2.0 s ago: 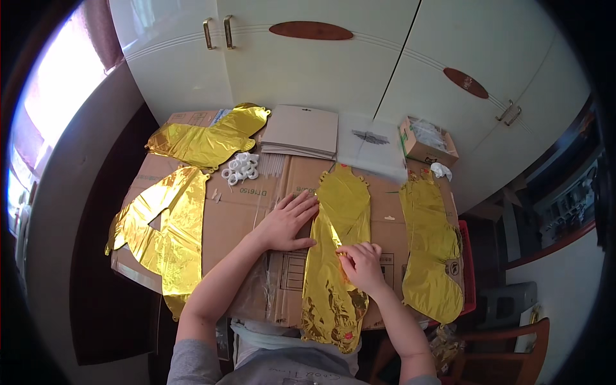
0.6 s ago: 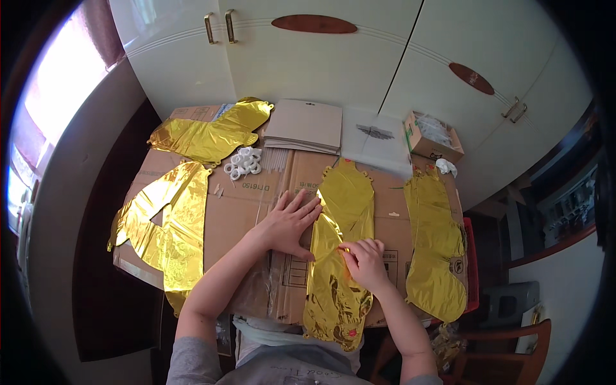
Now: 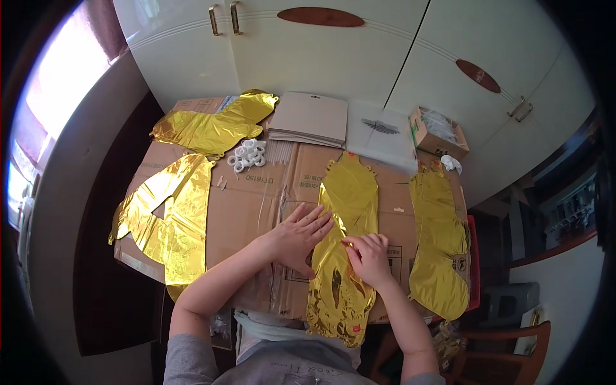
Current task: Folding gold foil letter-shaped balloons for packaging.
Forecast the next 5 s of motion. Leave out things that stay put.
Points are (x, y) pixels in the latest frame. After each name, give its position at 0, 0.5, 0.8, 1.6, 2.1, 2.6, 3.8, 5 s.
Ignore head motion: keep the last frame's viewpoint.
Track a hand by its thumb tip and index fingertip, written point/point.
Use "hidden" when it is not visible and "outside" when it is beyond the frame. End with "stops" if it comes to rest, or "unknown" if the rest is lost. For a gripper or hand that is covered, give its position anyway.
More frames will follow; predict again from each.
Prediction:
left hand: (310, 277)/(331, 219) (307, 284)/(337, 231) (309, 289)/(339, 237) (318, 271)/(330, 214) unknown
right hand: (349, 248)/(346, 240) (349, 248)/(346, 240) (349, 248)/(348, 239) (347, 249)/(345, 239) (346, 249)/(344, 238) (346, 249)/(345, 232) (342, 251)/(346, 231) (311, 278)/(301, 258)

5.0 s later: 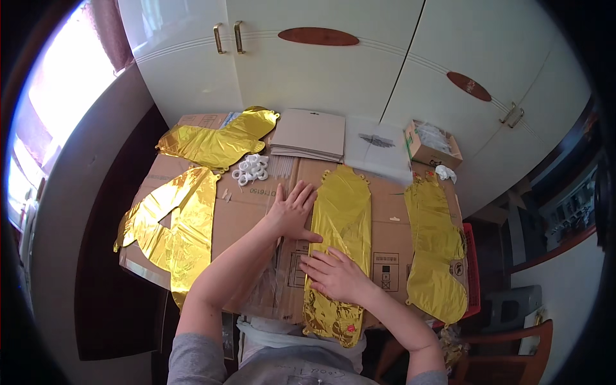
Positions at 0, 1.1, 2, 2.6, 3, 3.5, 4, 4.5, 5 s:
left hand: (320, 242)/(311, 190) (322, 256)/(316, 217) (321, 278)/(318, 225) (323, 271)/(317, 224) stops
right hand: (312, 285)/(303, 266) (332, 266)/(332, 237) (351, 229)/(361, 202) (349, 284)/(351, 255) (354, 213)/(357, 196) (355, 205)/(358, 193) (350, 196)/(354, 182) (349, 196)/(347, 180) (352, 195)/(351, 177)

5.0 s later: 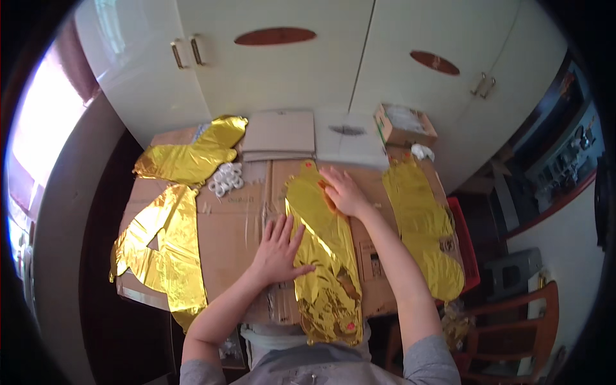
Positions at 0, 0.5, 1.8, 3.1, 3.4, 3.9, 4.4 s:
gold foil letter balloon: (321, 249) (327, 253) (325, 250) (324, 273) stops
grey cardboard backing sheet: (279, 132) (279, 132) (279, 132) (279, 132) (276, 134) (281, 128) (318, 223)
right hand: (327, 189)/(323, 171) (360, 321)/(358, 303) (347, 317)/(355, 289) (331, 161)/(328, 158) (313, 147)/(312, 153) (317, 142)/(321, 135) (363, 242)/(360, 234)

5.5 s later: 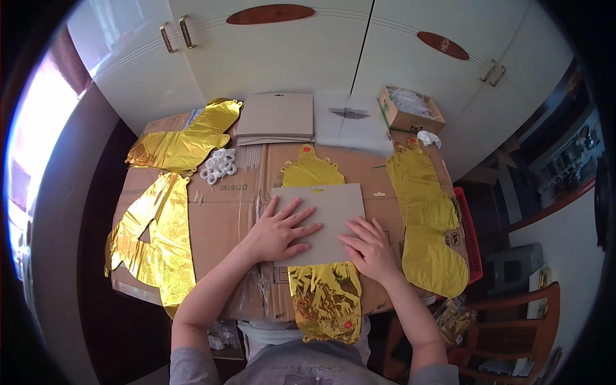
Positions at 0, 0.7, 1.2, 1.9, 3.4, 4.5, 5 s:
gold foil letter balloon: (321, 270) (321, 270) (321, 270) (324, 273) (312, 216) (318, 223) (318, 222)
grey cardboard backing sheet: (319, 224) (319, 223) (319, 223) hidden (317, 237) (317, 237) (320, 243)
right hand: (348, 247)/(342, 236) (346, 248)/(339, 236) (340, 253)/(339, 236) (352, 321)/(342, 320) (330, 199)/(337, 186) (362, 205)/(363, 200) (355, 213)/(355, 210)

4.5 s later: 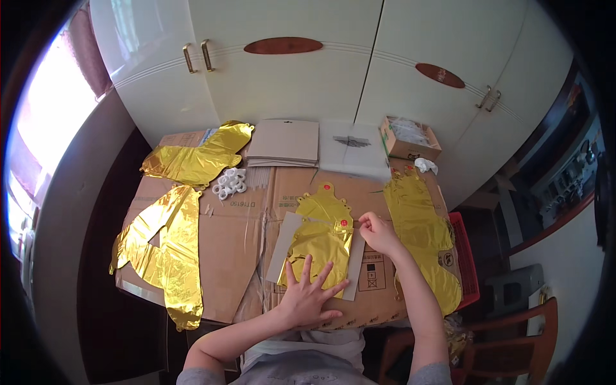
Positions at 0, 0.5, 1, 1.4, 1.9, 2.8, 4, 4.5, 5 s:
grey cardboard backing sheet: (317, 255) (318, 256) (406, 227) (402, 231) stops
right hand: (360, 227)/(361, 222) (353, 234)/(353, 231) (441, 219)/(440, 218) (371, 247)/(366, 238) (355, 250)/(350, 236) (342, 239)/(350, 233) (331, 251)/(328, 244) (319, 253)/(314, 248) (311, 259)/(298, 244)

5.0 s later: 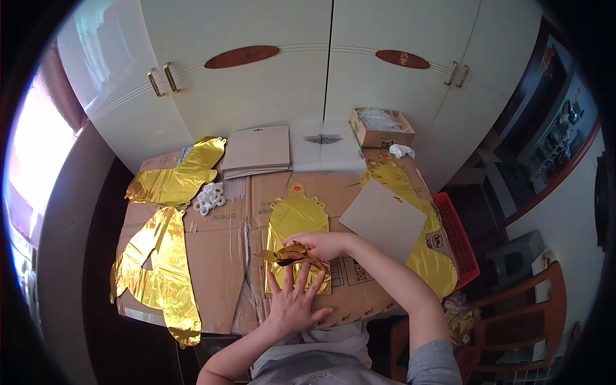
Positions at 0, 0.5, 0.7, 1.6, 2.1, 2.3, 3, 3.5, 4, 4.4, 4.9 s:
right hand: (296, 261)/(282, 248) (309, 247)/(302, 240) (304, 247)/(297, 235) (322, 215)/(320, 209) (300, 255)/(286, 244) (288, 278)/(271, 267) (278, 243)/(270, 227) (277, 244)/(270, 230) (311, 258)/(303, 247) (338, 240)/(331, 230) (337, 249)/(326, 238)

